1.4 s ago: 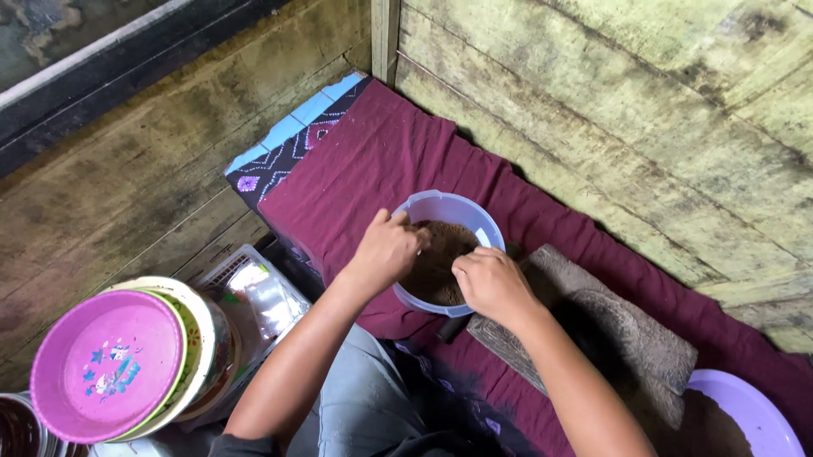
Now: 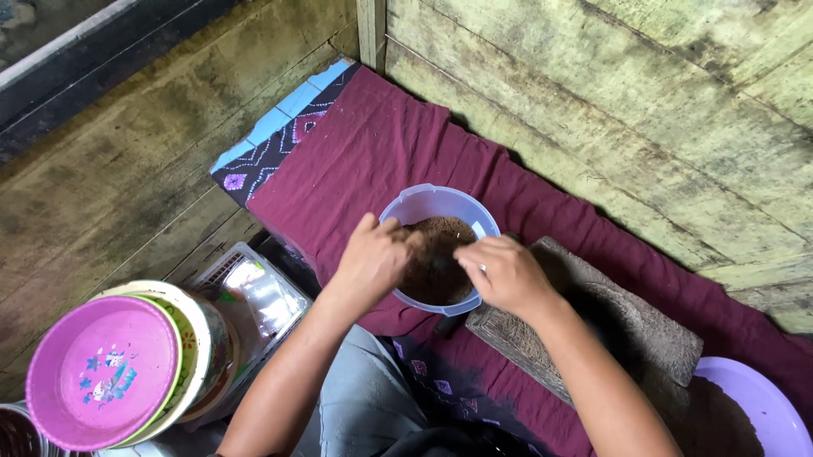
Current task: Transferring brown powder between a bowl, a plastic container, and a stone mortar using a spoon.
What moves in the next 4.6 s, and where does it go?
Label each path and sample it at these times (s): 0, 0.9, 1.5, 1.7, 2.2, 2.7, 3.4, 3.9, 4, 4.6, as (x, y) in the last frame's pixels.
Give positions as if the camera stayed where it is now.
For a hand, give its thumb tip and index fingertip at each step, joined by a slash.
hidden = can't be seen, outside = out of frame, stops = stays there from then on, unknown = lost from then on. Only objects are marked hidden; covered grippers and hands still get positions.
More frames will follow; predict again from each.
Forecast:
white plastic spoon: (475, 264) (476, 279) (468, 241) (465, 229) (470, 243) (475, 258) (460, 264) (448, 273) (448, 274) (478, 248)
left hand: (412, 247)/(412, 253) (414, 266)/(406, 272) (410, 230)/(406, 239) (409, 232)/(407, 235) (408, 229)/(403, 240) (410, 232)/(406, 232) (384, 225)/(388, 214) (381, 241)/(387, 219) (382, 234)/(389, 214) (386, 228)/(400, 206)
right hand: (465, 258)/(449, 259) (464, 270)/(456, 273) (451, 255)/(455, 260) (479, 238)/(473, 237) (471, 243)/(464, 249) (487, 266)/(475, 259) (475, 264)/(459, 261) (456, 273)/(449, 269) (462, 274)/(453, 271) (490, 241)/(482, 237)

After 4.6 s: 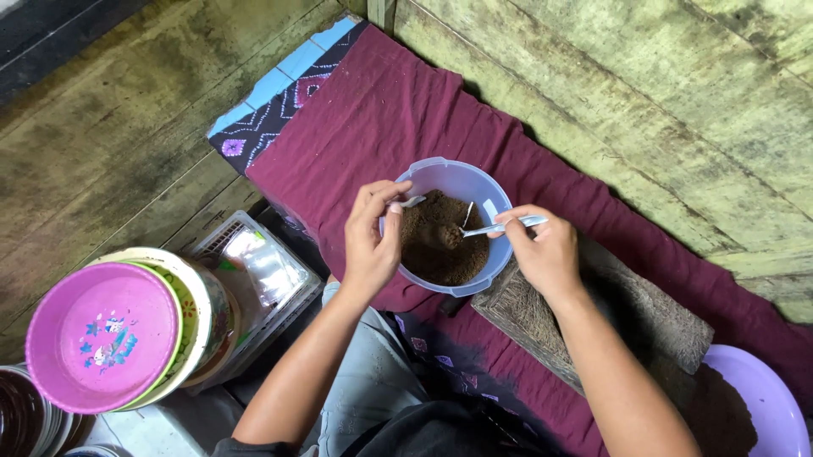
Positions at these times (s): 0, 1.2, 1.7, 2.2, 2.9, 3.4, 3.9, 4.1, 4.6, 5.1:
white plastic spoon: (489, 228) (675, 317) (649, 341) (649, 344) (669, 358) (623, 265) (474, 230) (469, 246) (491, 224) (499, 199)
left hand: (393, 204)/(410, 182) (574, 235)/(595, 227) (580, 282)/(592, 262) (592, 293)/(602, 268) (588, 290)/(597, 269) (499, 193)/(518, 166) (403, 196)/(422, 176) (399, 198)/(420, 178) (398, 189)/(415, 167) (400, 202)/(443, 181)
right hand: (503, 222)/(494, 218) (711, 327)/(698, 316) (650, 366)/(639, 352) (666, 370)/(651, 355) (680, 375)/(670, 362) (666, 274)/(653, 262) (481, 235)/(476, 235) (483, 241)/(474, 244) (505, 217)/(495, 216) (520, 183)/(504, 181)

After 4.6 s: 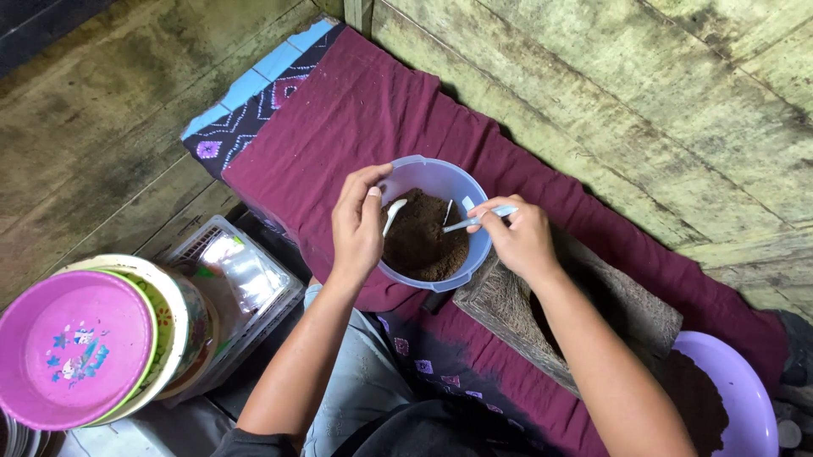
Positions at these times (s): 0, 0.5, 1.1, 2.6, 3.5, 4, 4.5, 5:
white plastic spoon: (466, 222) (471, 197) (643, 254) (636, 309) (456, 251) (467, 234) (488, 187) (566, 218)
left hand: (374, 189)/(390, 168) (378, 203)/(419, 181) (515, 190)/(564, 184) (561, 245)/(561, 226) (374, 156)/(414, 160) (378, 164)/(400, 153) (370, 184)/(399, 164) (460, 188)/(510, 178)
right hand: (480, 215)/(470, 214) (492, 181)/(476, 179) (687, 243)/(666, 244) (671, 319)/(655, 309) (465, 246)/(458, 247) (484, 228)/(472, 227) (516, 173)/(499, 174) (603, 206)/(583, 200)

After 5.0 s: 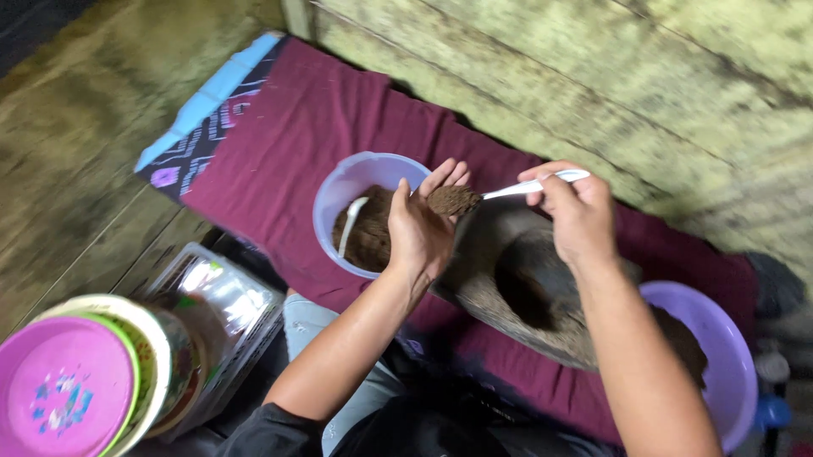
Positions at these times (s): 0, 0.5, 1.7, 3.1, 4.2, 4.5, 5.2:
white plastic spoon: (507, 192) (579, 287) (544, 222) (420, 197) (589, 288) stops
left hand: (406, 179)/(453, 162) (500, 247)/(521, 205) (438, 172)/(471, 164) (300, 170)/(333, 149) (547, 242)/(552, 215) (494, 246)/(534, 220) (488, 245)/(533, 220)
right hand: (538, 175)/(520, 172) (590, 304)/(578, 296) (583, 224)/(568, 213) (434, 185)/(425, 182) (607, 300)/(594, 291) (601, 314)/(589, 306) (611, 324)/(598, 311)

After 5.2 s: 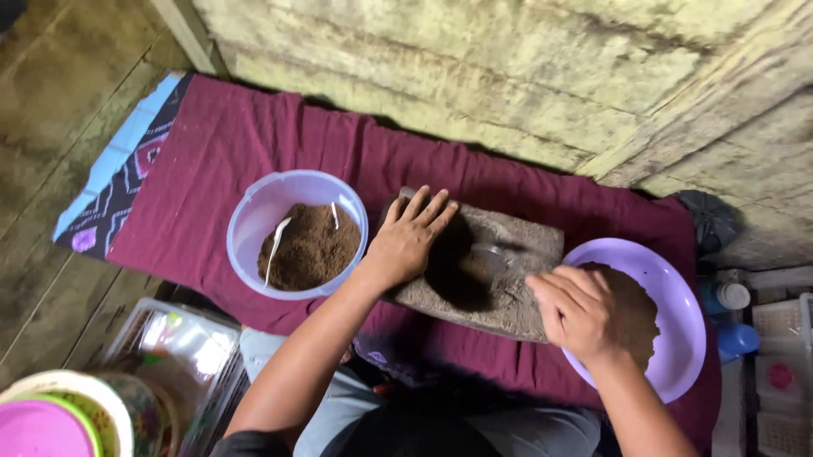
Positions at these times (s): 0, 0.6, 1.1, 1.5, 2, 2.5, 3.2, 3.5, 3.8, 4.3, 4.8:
white plastic spoon: (514, 263) (418, 221) (310, 235) (317, 251) (309, 214) (317, 206) (512, 262) (482, 271) (496, 275) (467, 265) (488, 275)
left hand: (416, 241)/(453, 207) (267, 189)/(304, 165) (195, 220)/(227, 190) (194, 220)/(228, 189) (210, 223)/(232, 192) (260, 227)/(296, 197) (473, 226)/(483, 216) (456, 200)/(453, 197) (447, 199)/(452, 197) (445, 200)/(446, 204) (446, 199)/(446, 204)
right hand: (541, 290)/(526, 281) (454, 211)/(441, 206) (310, 230)/(307, 235) (320, 242)/(315, 248) (326, 197)/(310, 203) (333, 184)/(319, 189) (523, 272)/(509, 265) (489, 273)/(482, 273) (509, 296)/(496, 287) (481, 269)/(475, 267) (492, 278)/(495, 282)

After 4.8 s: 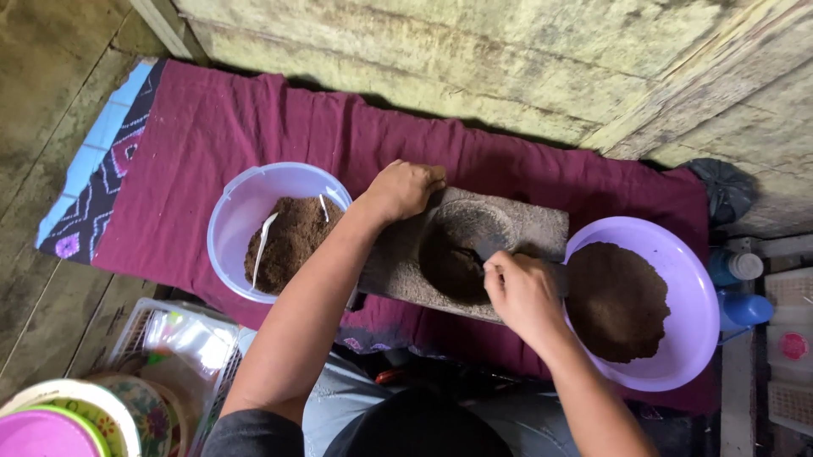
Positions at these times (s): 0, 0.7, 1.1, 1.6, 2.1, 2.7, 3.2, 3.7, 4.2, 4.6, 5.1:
white plastic spoon: (484, 264) (509, 237) (480, 249) (490, 241) (469, 257) (486, 241) (485, 269) (482, 239) (480, 259) stops
left hand: (439, 181)/(440, 187) (439, 181)/(434, 188) (439, 181)/(439, 185) (437, 181)/(439, 186) (437, 182)/(439, 186) (437, 181)/(437, 183) (436, 181)/(443, 183) (461, 184)/(447, 189) (468, 180)/(458, 184) stops
right hand: (488, 267)/(491, 270) (513, 237)/(509, 238) (491, 258)/(480, 256) (509, 251)/(492, 251) (475, 257)/(468, 256) (489, 242)/(481, 239) (494, 282)/(483, 273) (490, 243)/(477, 237) (487, 261)/(486, 263) (476, 289)/(465, 291) (490, 263)/(491, 267)

